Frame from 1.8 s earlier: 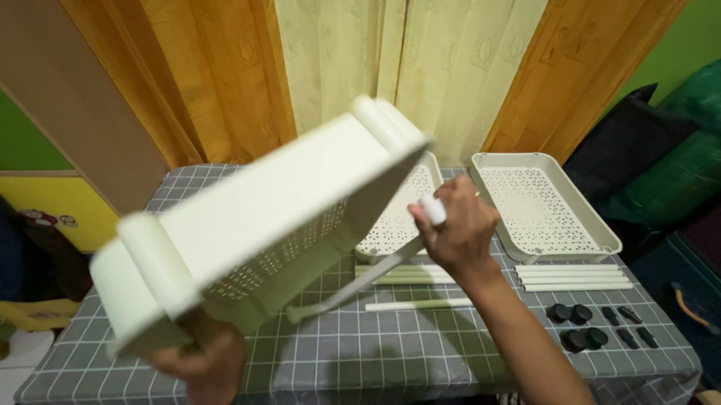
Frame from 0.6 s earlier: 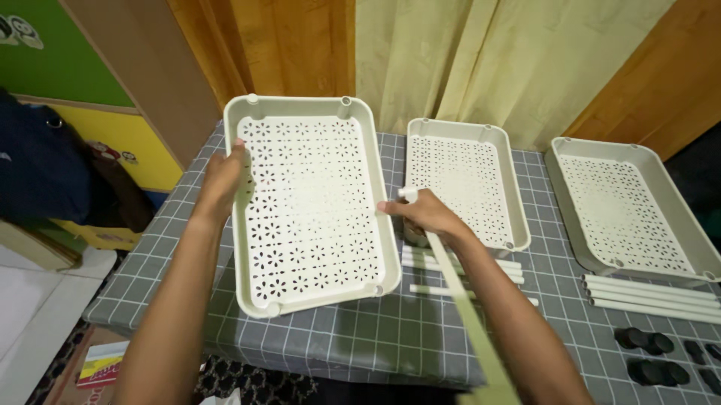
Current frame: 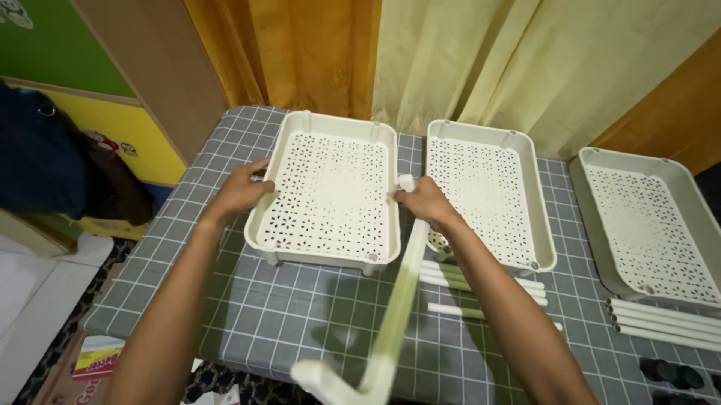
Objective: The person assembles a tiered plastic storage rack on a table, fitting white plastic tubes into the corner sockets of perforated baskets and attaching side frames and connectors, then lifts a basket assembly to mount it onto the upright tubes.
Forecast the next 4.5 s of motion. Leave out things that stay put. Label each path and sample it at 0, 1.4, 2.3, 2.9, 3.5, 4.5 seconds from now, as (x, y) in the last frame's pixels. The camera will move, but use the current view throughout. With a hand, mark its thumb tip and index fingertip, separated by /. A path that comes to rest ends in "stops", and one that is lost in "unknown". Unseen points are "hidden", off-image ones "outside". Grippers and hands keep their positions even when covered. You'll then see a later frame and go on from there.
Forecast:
white perforated plastic basket: (329, 191) (317, 169) stops
white U-shaped plastic handle: (400, 298) (337, 224) (291, 295) (291, 307) (257, 267) (257, 267)
left hand: (272, 186)/(277, 161) (163, 166)/(237, 173) (197, 260)/(186, 252) (221, 271)/(206, 253) (379, 284)/(373, 251) (573, 326)/(579, 295)
right hand: (394, 197)/(395, 199) (430, 158)/(432, 169) (388, 294)/(396, 263) (393, 289)/(395, 269) (484, 305)/(494, 272) (667, 393)/(695, 366)

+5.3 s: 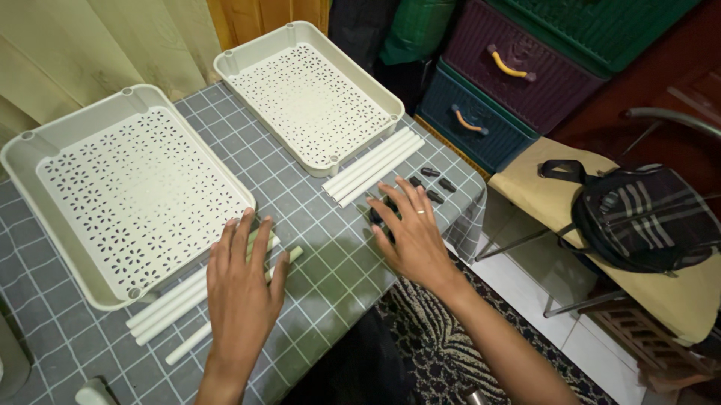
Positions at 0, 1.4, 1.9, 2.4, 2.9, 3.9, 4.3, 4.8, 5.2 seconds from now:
white U-shaped plastic handle: (92, 394) (92, 394) (92, 394) (92, 394) (92, 394) (92, 394) outside (98, 310) (175, 229)
left hand: (283, 256)/(266, 220) outside (110, 382)/(53, 355) (162, 338)/(135, 321) outside outside outside outside (57, 297)/(4, 278)
right hand: (373, 230)/(371, 201) (198, 339)/(163, 320) (241, 252)/(220, 226) (283, 234)/(277, 218) (141, 341)/(124, 332) outside outside (168, 288)/(130, 273) (242, 211)/(209, 194)

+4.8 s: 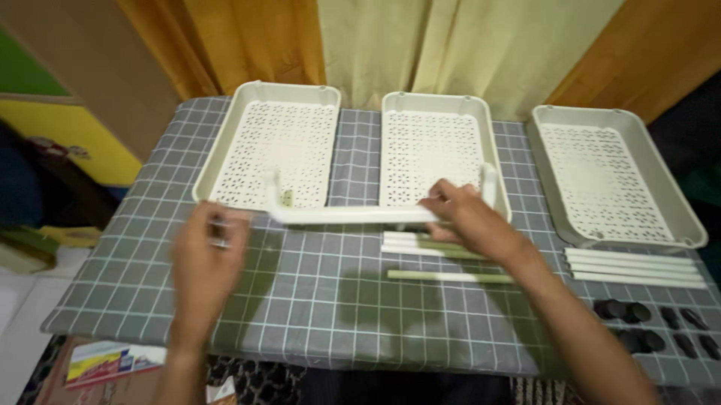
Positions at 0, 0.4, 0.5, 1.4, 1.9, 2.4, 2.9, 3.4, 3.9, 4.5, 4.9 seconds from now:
white perforated plastic basket: (274, 149) (274, 149) (274, 149) (274, 149) (273, 151) (275, 151) (249, 192) (258, 228) stops
white U-shaped plastic handle: (377, 214) (447, 201) (449, 201) (453, 193) (451, 193) (451, 193) (451, 193) (451, 193) (451, 193) (450, 199) (455, 200)
left hand: (247, 212)/(232, 213) (373, 191)/(364, 164) (374, 191)/(361, 163) (332, 195)/(318, 173) (269, 205)/(272, 224) (264, 201)/(270, 220) (218, 268)/(221, 277) (239, 309)/(244, 317) (253, 295)/(248, 325) (402, 221)/(393, 212) (365, 190)/(369, 209)
right hand: (430, 233)/(419, 208) (503, 222)/(492, 195) (506, 220)/(496, 194) (446, 201)/(441, 187) (332, 157)/(337, 158) (334, 146)/(344, 149) (322, 197)/(333, 192) (326, 223)/(338, 218) (369, 219)/(366, 219) (472, 202)/(464, 191) (488, 211)/(471, 193)

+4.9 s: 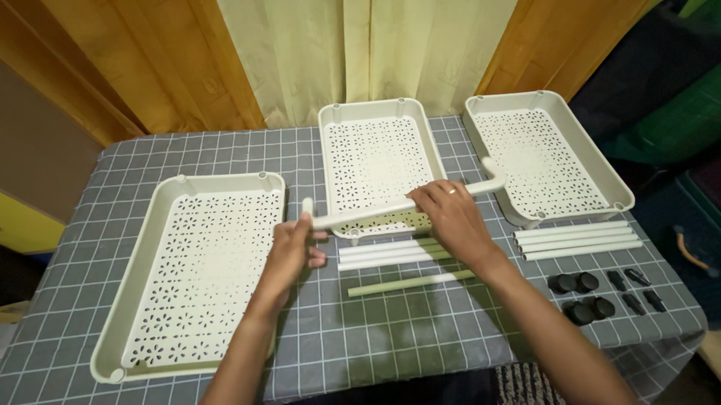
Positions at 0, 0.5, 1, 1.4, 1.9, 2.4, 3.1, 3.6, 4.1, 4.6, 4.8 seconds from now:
white U-shaped plastic handle: (400, 206) (384, 218) (329, 236) (305, 247) (301, 244) (301, 249) (304, 247) (311, 243) (321, 253) (298, 251) (282, 237)
left hand: (308, 212)/(318, 230) (293, 256)/(295, 242) (278, 336)/(273, 324) (276, 356)/(260, 338) (257, 368)/(248, 349) (261, 376)/(258, 355) (258, 378)/(255, 356) (260, 377)/(260, 355) (277, 381)/(276, 366) (260, 373)/(263, 356) (248, 369)/(245, 351)
right hand: (434, 211)/(414, 197) (405, 217)/(404, 193) (350, 159)/(359, 133) (281, 159)/(284, 146) (274, 167)/(272, 162) (271, 167)/(269, 164) (274, 170)/(275, 167) (261, 165)/(290, 175) (268, 168)/(282, 171) (247, 186)/(244, 164) (214, 325)/(213, 299)

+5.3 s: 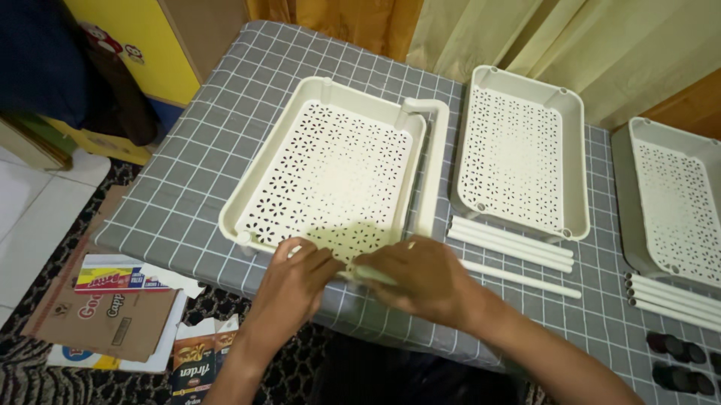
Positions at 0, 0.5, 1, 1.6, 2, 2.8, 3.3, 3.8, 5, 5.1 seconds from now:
white perforated plastic basket: (327, 180) (334, 168) (339, 161) (340, 156) (336, 157) (325, 169) (315, 169) (349, 115) (402, 146) (405, 151)
white U-shaped plastic handle: (430, 186) (450, 168) (457, 157) (460, 151) (458, 148) (435, 173) (360, 153) (355, 121) (284, 118) (287, 118)
left hand: (319, 265)/(347, 268) (355, 249)/(364, 241) (378, 231)/(373, 232) (378, 242)/(402, 203) (372, 242)/(393, 195) (353, 257)/(353, 249) (269, 254)/(253, 218) (237, 174)/(143, 110) (342, 184)/(332, 158) (336, 187)/(330, 143)
right hand: (361, 283)/(353, 266) (402, 260)/(393, 235) (391, 254)/(410, 210) (395, 241)/(414, 206) (392, 241)/(406, 204) (410, 294)/(433, 215) (427, 157)/(477, 87) (461, 146)/(518, 120) (370, 217)/(369, 155) (365, 212)/(367, 149)

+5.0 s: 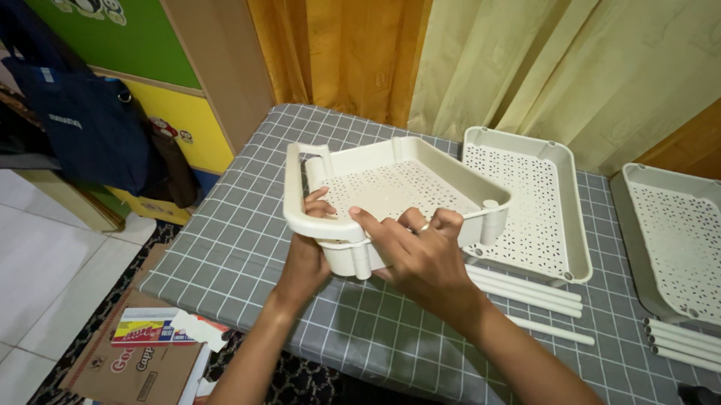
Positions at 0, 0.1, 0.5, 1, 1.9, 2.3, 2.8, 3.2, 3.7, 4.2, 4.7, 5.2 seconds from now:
white perforated plastic basket: (397, 202) (400, 207) (394, 211) (397, 209) (393, 217) (388, 226) (350, 200) (332, 199) (321, 206) (326, 209) stops
white U-shaped plastic handle: (293, 186) (296, 185) (295, 177) (293, 178) (298, 199) (294, 215) (257, 191) (248, 186) (249, 184) (254, 179) stops
white plastic tube: (532, 326) (532, 326) (532, 326) (532, 326) (532, 326) (532, 326) (532, 326) (532, 326) (532, 326) (532, 326) (566, 330) (556, 329)
left hand: (345, 237)/(334, 215) (339, 240)/(332, 203) (351, 289)/(341, 219) (328, 273)/(344, 212) (306, 257)/(260, 194) (298, 257)/(309, 241) (269, 255)/(264, 228) (250, 241)/(244, 218) (236, 243)/(236, 219) (333, 234)/(329, 217) (475, 312)/(474, 295) (465, 318)/(467, 305)
right hand: (367, 265)/(358, 212) (362, 260)/(355, 207) (348, 276)/(356, 206) (361, 274)/(357, 212) (383, 278)/(384, 256) (379, 297)/(378, 281) (356, 268)/(346, 258) (368, 271)/(369, 258) (345, 291)/(343, 275) (496, 276)/(485, 258) (605, 346)/(596, 323) (580, 353)/(581, 336)

